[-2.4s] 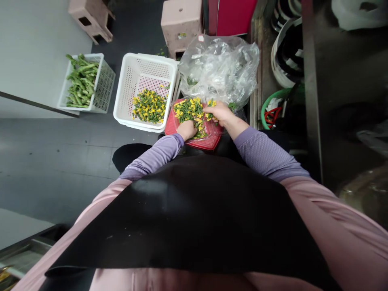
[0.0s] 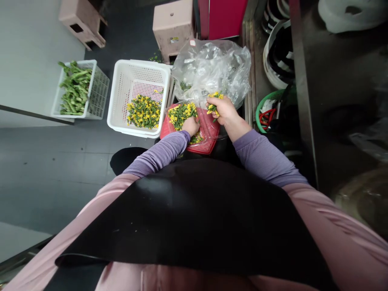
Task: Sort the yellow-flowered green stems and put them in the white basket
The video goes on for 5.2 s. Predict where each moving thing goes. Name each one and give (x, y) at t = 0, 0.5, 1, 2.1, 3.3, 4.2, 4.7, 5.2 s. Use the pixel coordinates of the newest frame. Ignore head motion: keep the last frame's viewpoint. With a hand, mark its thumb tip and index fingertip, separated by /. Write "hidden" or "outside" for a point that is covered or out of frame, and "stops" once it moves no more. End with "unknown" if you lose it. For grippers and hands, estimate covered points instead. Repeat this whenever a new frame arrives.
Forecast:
bunch of yellow-flowered green stems: (214, 104) (200, 121) (199, 121) (199, 122) (213, 105) (204, 118) (202, 119) (212, 107)
left hand: (200, 124)/(198, 125) (194, 122)/(190, 124) (193, 125)/(189, 122) (190, 128)/(191, 121) (188, 123)/(188, 126) (193, 122)/(193, 124) (194, 123)/(194, 127) (195, 122)/(196, 124)
right hand: (203, 100)/(207, 100) (191, 124)/(192, 118) (190, 125)/(191, 119) (191, 127)/(190, 121) (203, 100)/(206, 100) (194, 116)/(196, 114) (192, 114)/(197, 113) (201, 102)/(203, 102)

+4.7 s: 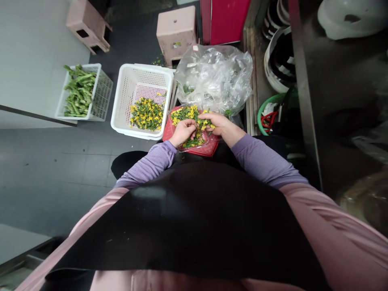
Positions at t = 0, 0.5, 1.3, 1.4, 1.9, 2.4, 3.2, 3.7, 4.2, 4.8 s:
bunch of yellow-flowered green stems: (206, 121) (215, 109) (200, 121) (199, 122) (197, 120) (196, 122) (203, 120) (207, 119) (209, 120) (205, 121)
left hand: (197, 125)/(197, 129) (197, 125)/(199, 127) (194, 124)/(196, 122) (194, 124)/(196, 121) (189, 125)/(191, 123) (191, 123)/(191, 122) (197, 126)/(196, 127) (196, 128)/(195, 131) (192, 124)/(193, 126) (193, 126)/(196, 127)
right hand: (196, 116)/(200, 116) (204, 105)/(206, 105) unknown

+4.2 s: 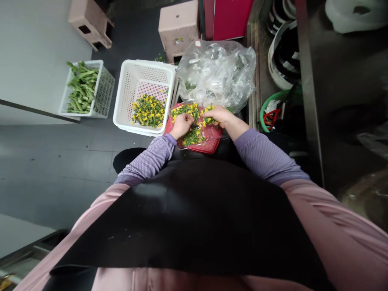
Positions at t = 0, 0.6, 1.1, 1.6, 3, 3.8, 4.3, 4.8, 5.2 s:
bunch of yellow-flowered green stems: (210, 116) (206, 118) (212, 112) (204, 122) (211, 112) (203, 114) (202, 115) (200, 119) (200, 121)
right hand: (200, 116)/(202, 112) (197, 119)/(198, 116) (202, 111)/(204, 109) (197, 127)/(196, 124) (203, 113)/(204, 109) (194, 121)/(196, 115) (194, 120)/(195, 116) (199, 125)/(198, 124) (199, 127)/(199, 125)

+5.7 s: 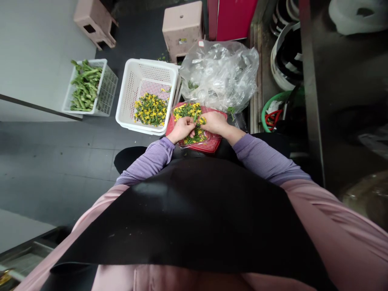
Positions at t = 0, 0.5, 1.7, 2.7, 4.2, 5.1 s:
bunch of yellow-flowered green stems: (201, 120) (210, 119) (140, 109) hidden hidden hidden
clear plastic clamshell tray of flowers: (192, 124) (192, 124) (192, 124) (191, 128) (197, 117) (195, 116)
left hand: (198, 125)/(194, 126) (193, 127)/(192, 124) (192, 139)/(193, 142) (196, 121)/(199, 113) (197, 119)/(199, 119) (200, 122)/(199, 124)

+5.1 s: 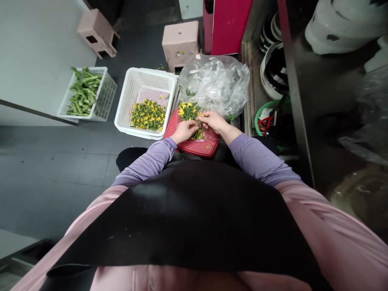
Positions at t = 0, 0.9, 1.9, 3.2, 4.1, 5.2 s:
small bunch of yellow-flowered green stems: (201, 118) (198, 127) (214, 111) (219, 111) (210, 116) (215, 115)
left hand: (198, 127)/(197, 128) (191, 114)/(189, 118) (199, 122)/(197, 122) (202, 116)/(200, 115) (203, 112)/(202, 110) (198, 134)/(197, 134)
right hand: (197, 118)/(198, 121) (194, 124)/(195, 126) (208, 102)/(210, 103) (211, 107)/(213, 104) (202, 118)/(203, 114) (210, 109)/(213, 108)

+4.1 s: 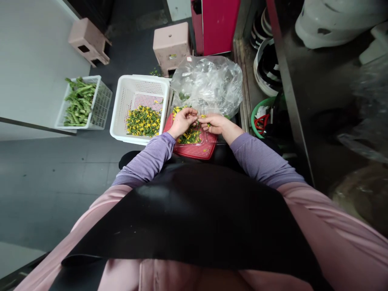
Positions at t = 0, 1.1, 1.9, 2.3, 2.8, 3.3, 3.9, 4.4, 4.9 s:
small bunch of yellow-flowered green stems: (204, 120) (209, 118) (210, 114) (204, 126) (204, 124) (208, 122) (204, 128) (203, 125) (208, 122)
left hand: (197, 116)/(196, 114) (195, 137)/(193, 137) (197, 131)/(197, 131) (193, 122)/(192, 123) (194, 120)/(193, 124) (190, 131)/(192, 131) (193, 114)/(188, 118) (197, 127)/(193, 129) (192, 121)/(190, 125)
right hand: (197, 122)/(197, 118) (204, 112)/(207, 112) (206, 107)/(206, 107) (195, 120)/(196, 121) (194, 124)/(197, 123) (198, 119)/(200, 116) (192, 126)/(198, 126) (195, 122)/(197, 121) (200, 118)/(202, 117)

